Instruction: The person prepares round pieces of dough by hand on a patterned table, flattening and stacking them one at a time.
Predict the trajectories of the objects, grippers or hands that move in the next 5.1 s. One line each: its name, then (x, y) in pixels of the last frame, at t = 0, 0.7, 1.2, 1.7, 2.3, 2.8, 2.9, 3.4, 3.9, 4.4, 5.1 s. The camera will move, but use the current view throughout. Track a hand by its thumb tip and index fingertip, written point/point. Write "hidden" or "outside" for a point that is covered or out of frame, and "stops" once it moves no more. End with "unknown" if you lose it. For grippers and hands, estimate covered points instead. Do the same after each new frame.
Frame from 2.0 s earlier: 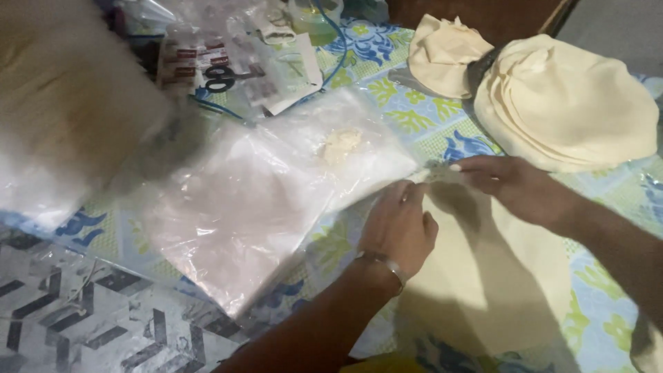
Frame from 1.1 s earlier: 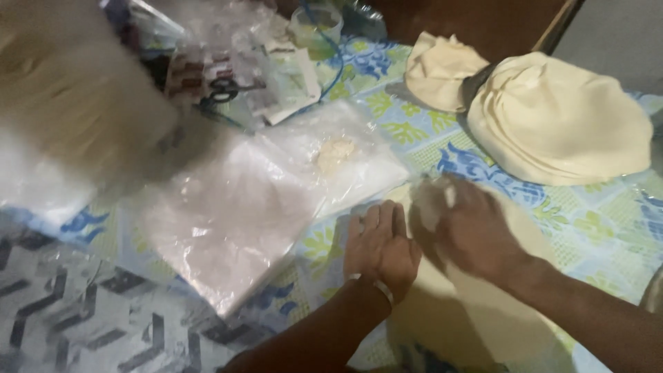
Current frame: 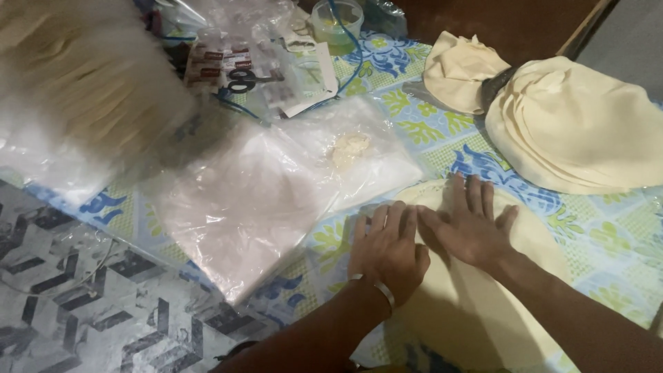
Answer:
left hand: (421, 246)/(407, 206) (353, 152)/(338, 127) (350, 152)/(349, 145) (416, 229)/(409, 195) (416, 231)/(404, 197) (410, 237)/(404, 204) (404, 238)/(402, 207) (410, 221)/(404, 184) (359, 151)/(339, 119) (365, 158)/(353, 134) (418, 206)/(423, 181)
right hand: (420, 212)/(458, 175) (357, 142)/(350, 135) (386, 139)/(396, 142) (451, 199)/(437, 194) (430, 231)/(417, 188) (411, 194)/(450, 153) (414, 190)/(450, 151) (457, 146)/(466, 135) (358, 141)/(351, 134) (473, 151)/(463, 145) (443, 216)/(431, 192)

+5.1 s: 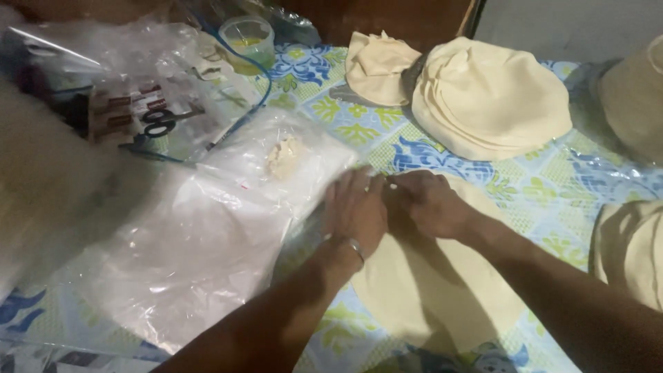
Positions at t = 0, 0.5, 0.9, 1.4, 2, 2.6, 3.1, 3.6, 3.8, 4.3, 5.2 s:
left hand: (377, 199)/(376, 173) (376, 220)/(371, 204) (373, 216)/(371, 194) (378, 214)/(378, 173) (398, 294)/(397, 293) (321, 194)/(321, 173) (292, 141)/(277, 133) (356, 208)/(352, 184) (377, 238)/(378, 214) (377, 253)/(381, 217) (482, 318)/(500, 369)
right hand: (403, 203)/(386, 182) (395, 205)/(404, 170) (392, 172)/(423, 147) (451, 172)/(457, 151) (507, 241)/(516, 245) (364, 181)/(361, 175) (289, 138)/(290, 133) (396, 209)/(386, 202) (403, 222)/(391, 206) (404, 263)/(398, 225) (522, 228)/(496, 224)

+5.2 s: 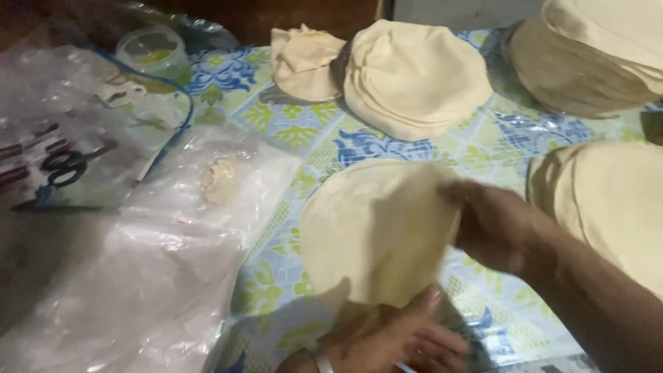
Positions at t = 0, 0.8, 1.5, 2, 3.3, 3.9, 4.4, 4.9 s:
round dough sheet: (381, 236) (487, 107) hidden hidden hidden hidden hidden hidden
round dough sheet: hidden hidden (623, 214) (649, 221) outside (399, 237) (393, 254) (393, 254)
left hand: (423, 289)/(448, 331) (436, 77)/(456, 83) (492, 221)/(486, 226) (583, 251)/(567, 245) (615, 179)/(646, 238) (349, 263)/(350, 263) (212, 229)/(212, 226) (212, 155)/(176, 147)
right hand: (445, 194)/(425, 195) (549, 112)/(537, 122) (587, 251)/(587, 235) (604, 273)/(591, 242) (659, 112)/outside (454, 280)/(448, 279) (375, 214)/(378, 225) (197, 158)/(197, 155)

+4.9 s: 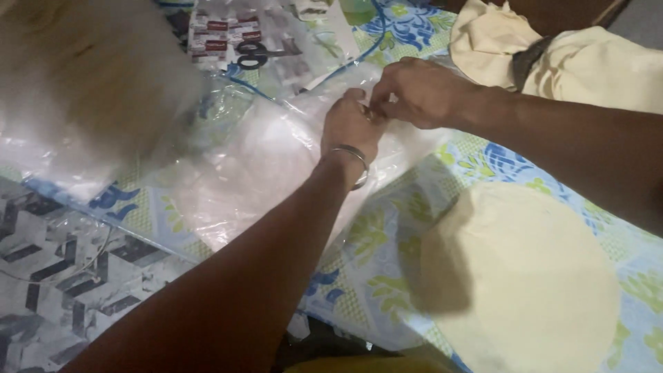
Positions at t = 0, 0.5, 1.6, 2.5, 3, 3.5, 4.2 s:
round dough sheet: (520, 282) (520, 282) (520, 282) (551, 264) outside hidden hidden
left hand: (389, 113)/(358, 93) (427, 213)/(418, 188) (496, 306)/(471, 265) (576, 313)/(635, 346) outside outside outside
right hand: (381, 111)/(378, 108) (490, 247)/(452, 224) (452, 244)/(458, 171) (659, 247)/(610, 209) unknown

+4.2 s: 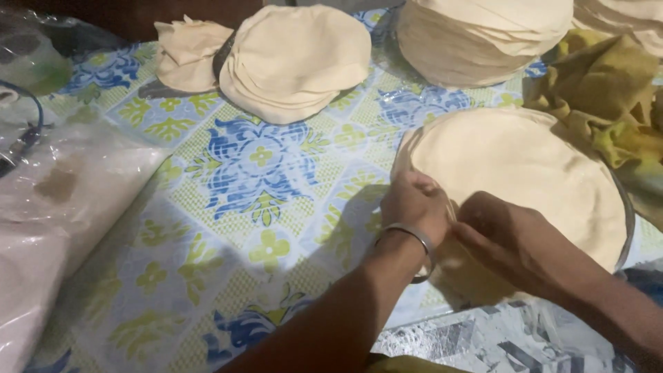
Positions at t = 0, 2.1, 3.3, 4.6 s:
round dough sheet: (518, 192) (279, 65) (243, 252) (243, 252)
left hand: (441, 195)/(430, 189) (237, 136)/(251, 113) (54, 146)/(32, 132) (318, 240)/(328, 217)

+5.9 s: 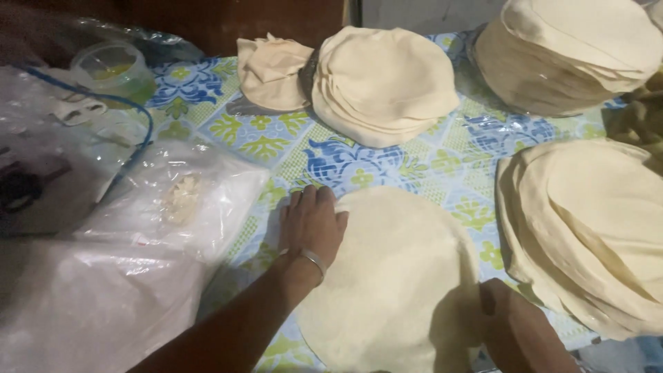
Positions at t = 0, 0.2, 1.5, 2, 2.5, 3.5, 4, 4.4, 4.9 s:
round dough sheet: (386, 282) (395, 282) (373, 76) stops
round dough sheet: (611, 218) (611, 218) (627, 215) (587, 186) (532, 145) (361, 263) stops
left hand: (345, 214)/(329, 201) (345, 210)/(329, 205) (536, 254)/(516, 235) (526, 239)/(513, 232) (483, 196)/(526, 229) (160, 241)/(163, 238) (165, 177)/(143, 166) (181, 186)/(147, 166) (299, 244)/(279, 215)
right hand: (480, 301)/(481, 303) (478, 288)/(463, 289) (602, 237)/(598, 229) unknown

